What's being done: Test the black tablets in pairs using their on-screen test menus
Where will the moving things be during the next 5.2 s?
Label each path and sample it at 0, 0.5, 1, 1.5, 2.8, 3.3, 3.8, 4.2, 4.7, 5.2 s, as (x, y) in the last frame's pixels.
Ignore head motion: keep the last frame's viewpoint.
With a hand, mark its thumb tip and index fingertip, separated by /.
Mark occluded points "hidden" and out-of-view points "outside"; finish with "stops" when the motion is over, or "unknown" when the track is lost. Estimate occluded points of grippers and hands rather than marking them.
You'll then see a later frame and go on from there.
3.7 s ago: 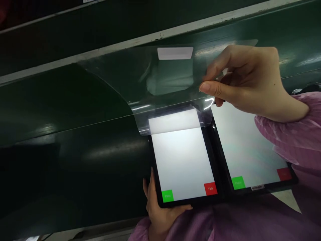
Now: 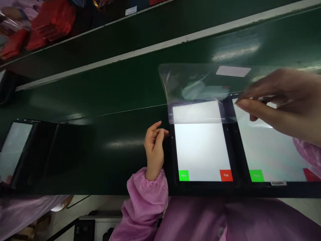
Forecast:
black tablet: (202, 141) (202, 141) (202, 141) (202, 141) hidden hidden (228, 122) (226, 155) stops
black tablet: (273, 142) (273, 142) (273, 142) (273, 142) (266, 134) (264, 134) (264, 138) (306, 149) stops
clear protective film: (202, 90) (222, 153) stops
left hand: (162, 129)/(160, 123) (176, 170)/(178, 148) (192, 155)/(175, 136) (190, 155)/(166, 131) unknown
right hand: (233, 105)/(246, 104) outside/(274, 200) outside/(303, 168) outside outside/(271, 91) outside/(274, 90) (318, 64)/(282, 84) outside outside/(305, 192) (287, 135)/(263, 122)

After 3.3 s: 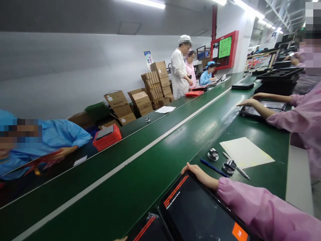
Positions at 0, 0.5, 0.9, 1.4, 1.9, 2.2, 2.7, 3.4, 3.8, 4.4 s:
black tablet: (203, 213) (206, 217) (207, 226) (207, 226) (207, 226) (207, 226) (207, 226) (207, 226) (208, 224) (209, 224)
right hand: (185, 162)/(182, 176) (181, 162)/(183, 171) (212, 204)/(209, 207) outside (185, 230)/(179, 220) (181, 217)/(180, 211) (178, 204)/(176, 204) (190, 166)/(186, 163) (189, 173)/(183, 169) (196, 181)/(184, 168)

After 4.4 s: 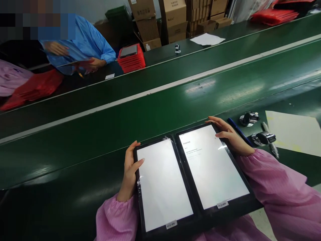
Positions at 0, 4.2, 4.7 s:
black tablet: (163, 183) (175, 101) (175, 101)
black tablet: (213, 167) (218, 92) (218, 92)

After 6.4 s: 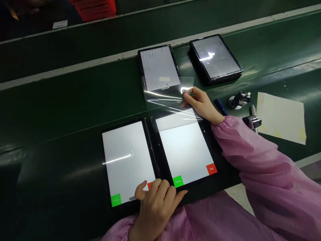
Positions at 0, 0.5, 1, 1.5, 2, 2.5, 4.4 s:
clear protective film: (171, 104) (169, 100) (170, 94) (170, 93) (174, 76) (163, 85) (196, 146)
clear protective film: (129, 163) (129, 163) (129, 163) (129, 163) (129, 163) (129, 163) (121, 198)
left hand: (182, 188)/(172, 202) (164, 171)/(155, 182) (134, 123)/(134, 120) (194, 205)/(192, 189) (139, 125)/(138, 120) (166, 151)/(171, 142) outside
right hand: (182, 94)/(186, 99) (183, 93)/(187, 97) (190, 90)/(190, 95) (189, 86)/(192, 91) (192, 64)/(200, 75) (193, 70)/(199, 78) outside

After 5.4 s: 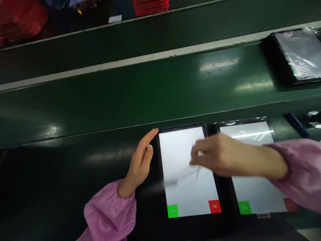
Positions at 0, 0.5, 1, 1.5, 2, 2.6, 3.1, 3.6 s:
clear protective film: (178, 164) (165, 180) (182, 166) (178, 107) (177, 115) (177, 115) (184, 139) (186, 176)
left hand: (152, 145)/(156, 131) (154, 145)/(153, 133) (153, 147)/(154, 134) (156, 166)/(152, 145) (185, 206)/(161, 190) (182, 207)/(163, 192) (175, 231)/(152, 215) (175, 231)/(165, 213)
right hand: (196, 164)/(195, 172) (185, 216)/(192, 235) (189, 177)/(191, 184) (195, 105)/(197, 106) (194, 117)/(191, 116) (194, 118)/(192, 119) (224, 190)/(211, 180) (277, 226)/(262, 215)

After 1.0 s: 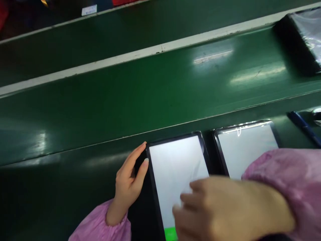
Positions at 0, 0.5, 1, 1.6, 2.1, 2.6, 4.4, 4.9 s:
black tablet: (182, 187) (182, 187) (182, 187) (182, 187) (182, 187) (182, 187) (184, 160) (182, 159)
clear protective film: (178, 181) (170, 110) (170, 120) (169, 121) (178, 154) (185, 196) stops
left hand: (145, 160)/(145, 144) (149, 185)/(143, 158) (185, 219)/(158, 208) (182, 220)/(160, 209) outside outside/(162, 236) (163, 134)/(166, 125) (162, 133)/(168, 128)
right hand: (186, 198)/(190, 206) (189, 109)/(191, 110) (189, 123)/(185, 121) (188, 124)/(187, 125) (228, 219)/(211, 205) outside/(271, 236) unknown

